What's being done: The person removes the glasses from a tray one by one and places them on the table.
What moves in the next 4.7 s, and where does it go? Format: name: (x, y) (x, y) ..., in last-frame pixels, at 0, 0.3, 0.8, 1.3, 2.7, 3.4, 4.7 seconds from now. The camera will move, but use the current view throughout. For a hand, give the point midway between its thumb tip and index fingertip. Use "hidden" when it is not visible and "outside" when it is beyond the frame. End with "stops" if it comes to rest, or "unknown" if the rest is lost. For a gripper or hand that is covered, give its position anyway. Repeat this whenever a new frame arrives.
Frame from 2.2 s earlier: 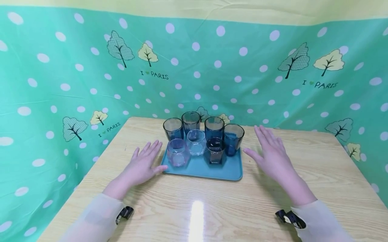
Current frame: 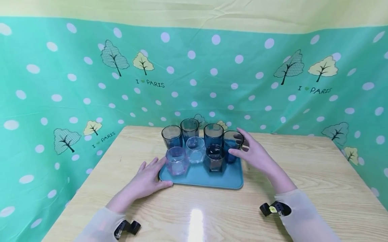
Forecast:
tall smoky gray glass: (232, 146) (233, 146) (233, 146) (240, 140) (258, 137) stops
right hand: (232, 138) (232, 138) (232, 138) (241, 133) (260, 128) (258, 130) (263, 125)

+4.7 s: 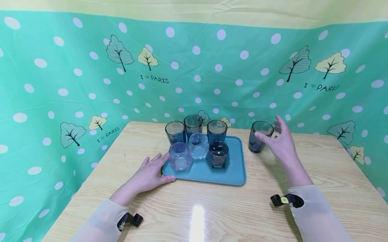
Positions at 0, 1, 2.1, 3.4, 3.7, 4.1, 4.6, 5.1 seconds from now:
tall smoky gray glass: (217, 132) (217, 132) (217, 132) (217, 133) (217, 132) (218, 130) (223, 125) (226, 122)
right hand: (267, 122) (227, 113) (214, 126) (215, 127) (214, 127) (216, 125) (222, 117) (225, 114)

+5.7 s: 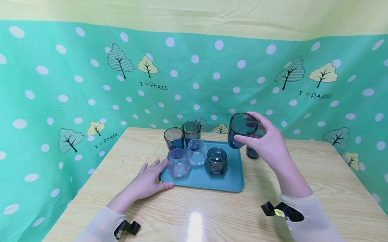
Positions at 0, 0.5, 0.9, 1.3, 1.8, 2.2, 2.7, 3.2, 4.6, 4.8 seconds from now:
tall smoky gray glass: (241, 130) (264, 139) (275, 142) (283, 142) (286, 142) (286, 141) (282, 144) stops
right hand: (241, 123) (264, 130) (275, 132) (286, 131) (289, 132) (290, 132) (286, 134) (284, 135) (284, 135) (286, 132)

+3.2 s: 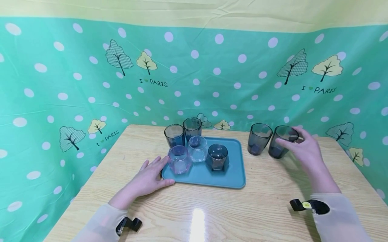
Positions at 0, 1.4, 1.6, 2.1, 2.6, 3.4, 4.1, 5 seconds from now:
right hand: (286, 132) (286, 131) (288, 129) (282, 116) (244, 111) (202, 113) (189, 121) (188, 124)

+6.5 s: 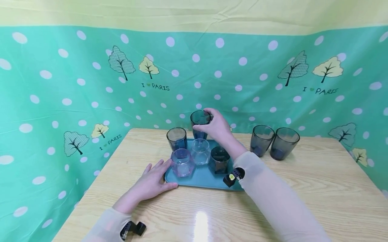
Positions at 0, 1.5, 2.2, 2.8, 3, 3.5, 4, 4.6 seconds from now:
tall smoky gray glass: (200, 124) (243, 128) (268, 138) (279, 144) (284, 146) (293, 149) (304, 152) (314, 149)
right hand: (197, 117) (243, 117) (268, 127) (281, 132) (286, 134) (296, 138) (305, 141) (317, 137)

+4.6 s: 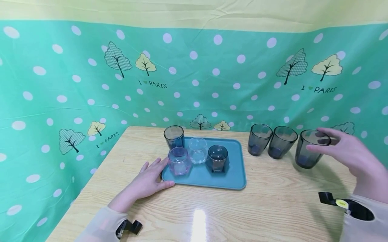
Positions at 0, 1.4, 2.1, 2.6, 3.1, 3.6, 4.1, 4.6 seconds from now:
tall smoky gray glass: (312, 149) (305, 145) stops
right hand: (315, 137) (313, 133) (313, 131) (315, 121) (288, 112) (247, 109) (211, 114) (185, 121)

